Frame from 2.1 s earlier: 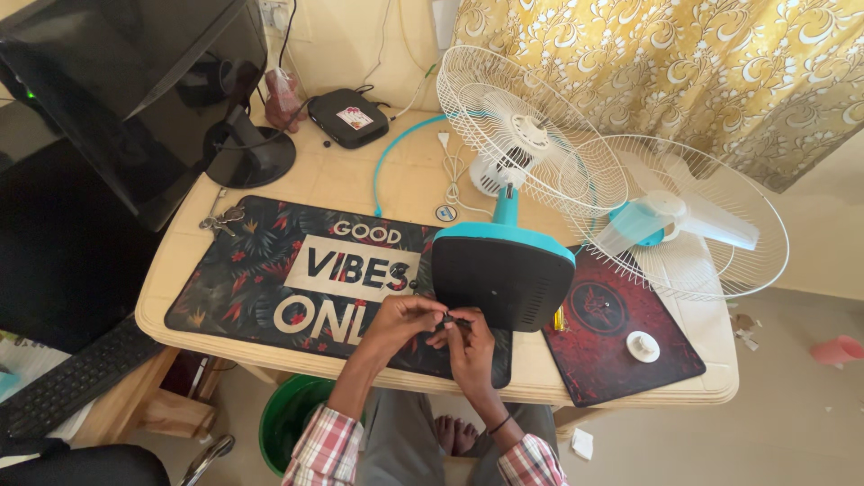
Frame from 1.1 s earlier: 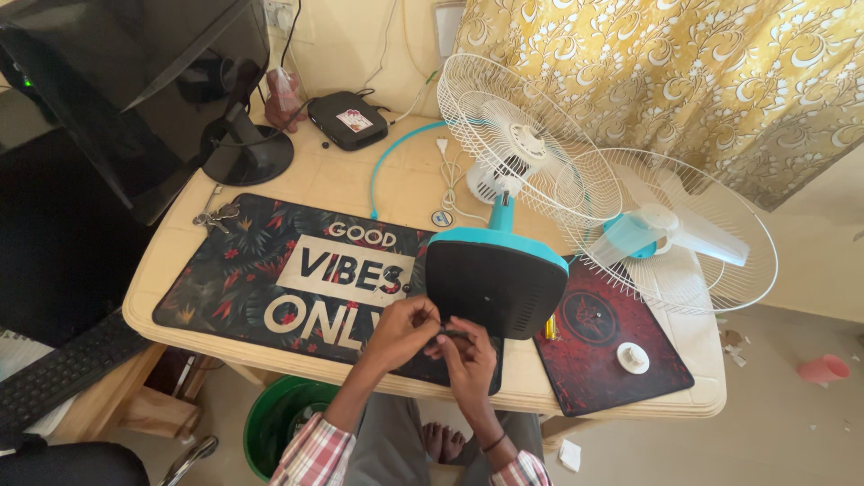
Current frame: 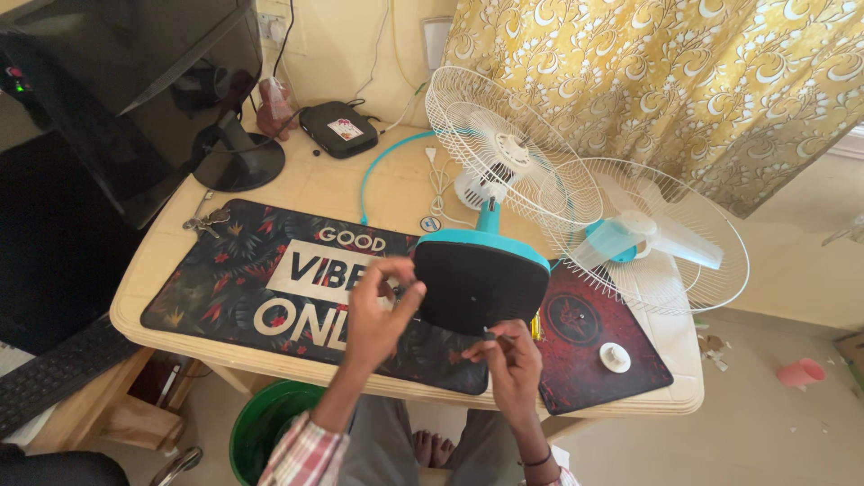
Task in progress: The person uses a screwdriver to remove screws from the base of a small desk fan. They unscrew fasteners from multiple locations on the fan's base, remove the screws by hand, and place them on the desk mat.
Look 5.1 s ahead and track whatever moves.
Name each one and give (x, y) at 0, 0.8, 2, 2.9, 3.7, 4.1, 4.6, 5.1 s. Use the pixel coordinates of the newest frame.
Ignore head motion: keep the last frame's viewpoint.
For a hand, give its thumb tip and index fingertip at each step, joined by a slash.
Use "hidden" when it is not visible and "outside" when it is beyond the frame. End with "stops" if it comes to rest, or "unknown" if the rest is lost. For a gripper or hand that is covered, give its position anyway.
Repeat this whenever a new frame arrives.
small screw with black rubber foot: (489, 332) (466, 292) (438, 263) (433, 256) stops
left hand: (422, 286)/(409, 268) (454, 267)/(450, 224) (446, 272)/(455, 228) (443, 269)/(450, 226) (422, 269)/(448, 230) (424, 263)/(443, 230) (428, 256)/(442, 226) (431, 251)/(442, 224)
right hand: (489, 338)/(490, 332) (469, 298)/(473, 291) (435, 265)/(442, 259) (433, 262)/(451, 237) (434, 260)/(447, 240) (436, 262)/(445, 238) (440, 277)/(448, 239) (451, 290)/(444, 265)

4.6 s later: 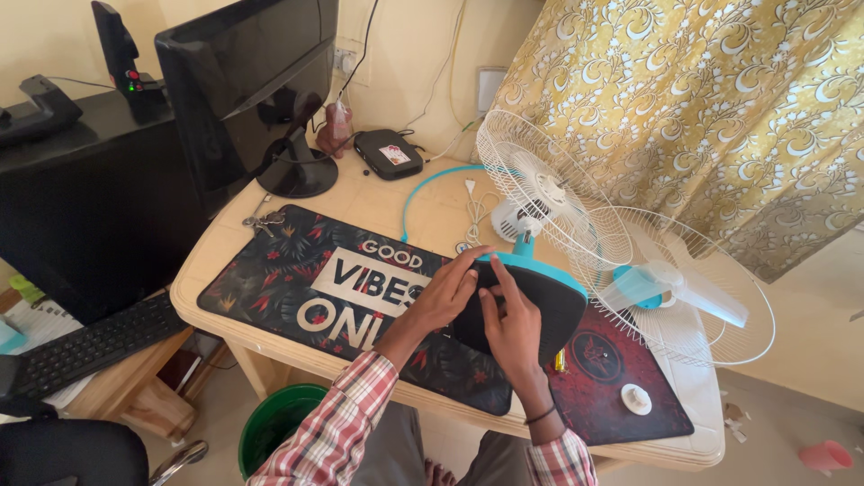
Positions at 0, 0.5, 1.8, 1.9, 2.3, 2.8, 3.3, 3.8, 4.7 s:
yellow-handled screwdriver: (559, 360) (559, 360) (559, 360) (559, 360) (559, 360) (566, 353) (623, 340) (537, 326) (515, 312)
right hand: (483, 293)/(495, 258) (492, 306)/(489, 281) (523, 337)/(523, 318) (558, 348)/(556, 335) (592, 367)/(599, 358) (567, 364)/(573, 358) (634, 368)/(641, 355) (549, 354)/(561, 342) (528, 336)/(532, 325)

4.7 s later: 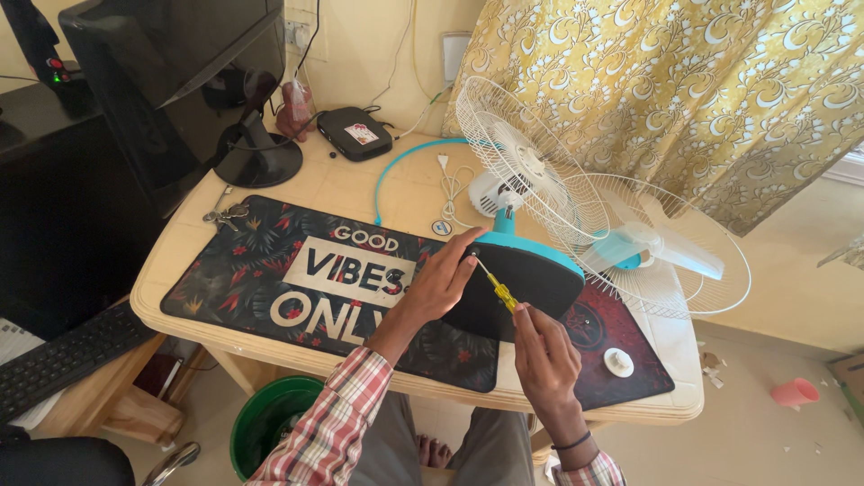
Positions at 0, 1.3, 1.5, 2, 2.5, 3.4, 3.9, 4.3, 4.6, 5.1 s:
yellow-handled screwdriver: (504, 293) (491, 292) (499, 295) (501, 294) (496, 289) (489, 286) stops
right hand: (518, 316)/(521, 305) (512, 324)/(506, 306) (517, 322)/(515, 309) (517, 320)/(515, 306) (515, 329)/(508, 303) (476, 311)/(494, 297) (474, 303)/(503, 301) (466, 305)/(502, 296) (466, 308)/(505, 281) (461, 326)/(475, 291)

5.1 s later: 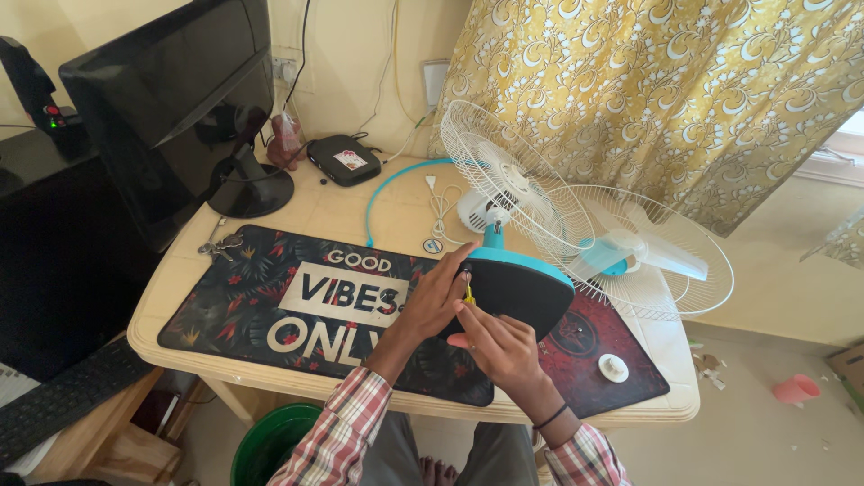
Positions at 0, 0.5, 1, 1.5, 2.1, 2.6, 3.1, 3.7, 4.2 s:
teal and white desk fan with black base: (493, 240) (496, 241) (496, 241) (500, 241) (494, 241) (496, 242) (503, 242) (511, 239) (512, 243)
yellow-handled screwdriver: (470, 298) (479, 305) (479, 301) (476, 301) (473, 305) (481, 302) (496, 309) (525, 309) (526, 318)
small screw with black rubber foot: (466, 267) (468, 268) (468, 269) (470, 269) (465, 271) (469, 272) (486, 273) (502, 267) (509, 277)
left hand: (465, 274)/(473, 240) (468, 275)/(478, 241) (466, 274)/(472, 244) (467, 273)/(471, 243) (472, 276)/(460, 241) (475, 278)/(469, 250) (494, 277)/(486, 247) (524, 290)/(502, 225) (532, 289)/(513, 251)
right hand: (450, 339)/(461, 304) (454, 325)/(483, 290) (469, 321)/(482, 304) (465, 334)/(475, 309) (462, 334)/(482, 314) (477, 320)/(489, 303) (493, 345)/(496, 322) (529, 332)/(537, 319) (512, 337)/(539, 318)

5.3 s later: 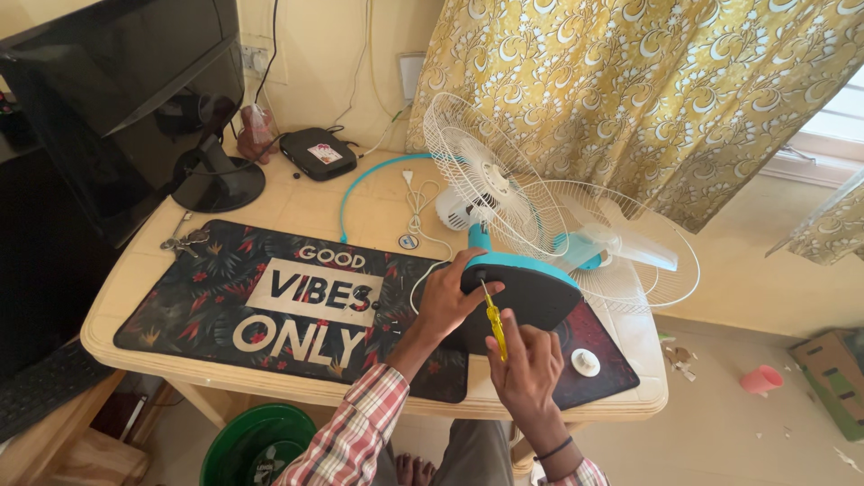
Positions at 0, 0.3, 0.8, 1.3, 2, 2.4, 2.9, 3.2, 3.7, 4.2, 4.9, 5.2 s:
left hand: (504, 287)/(482, 250) (503, 290)/(481, 252) (482, 280)/(480, 246) (478, 282)/(492, 253) (480, 282)/(487, 250) (476, 280)/(472, 270) stops
right hand: (488, 333)/(508, 309) (474, 341)/(495, 322) (493, 350)/(502, 319) (503, 346)/(501, 333) (500, 367)/(496, 333) (499, 360)/(503, 329) (486, 356)/(503, 341) (470, 363)/(501, 348) (491, 339)/(497, 331) (474, 352)/(490, 328) (471, 337)/(490, 314) (472, 341)/(480, 322)

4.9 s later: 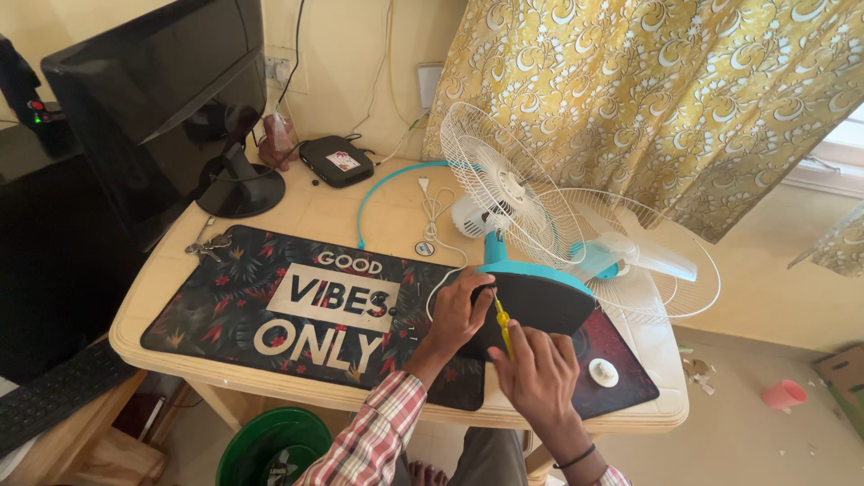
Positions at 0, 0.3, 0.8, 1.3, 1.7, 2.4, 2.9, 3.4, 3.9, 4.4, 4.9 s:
yellow-handled screwdriver: (502, 321) (500, 322) (506, 324) (502, 324) (495, 323) (509, 320) (502, 325) (515, 317) (522, 314) (516, 316) (527, 320)
left hand: (493, 288)/(489, 276) (494, 288)/(492, 277) (494, 288)/(490, 276) (492, 289)/(491, 274) (487, 286)/(492, 259) stops
right hand: (492, 345)/(512, 321) (493, 349)/(502, 330) (502, 337)/(518, 328) (495, 352)/(510, 319) (477, 354)/(504, 323) (506, 343)/(523, 323) (490, 343)/(514, 325) (525, 345)/(529, 326) (538, 339)/(536, 319) (525, 338)/(528, 322) (526, 333)/(546, 330)

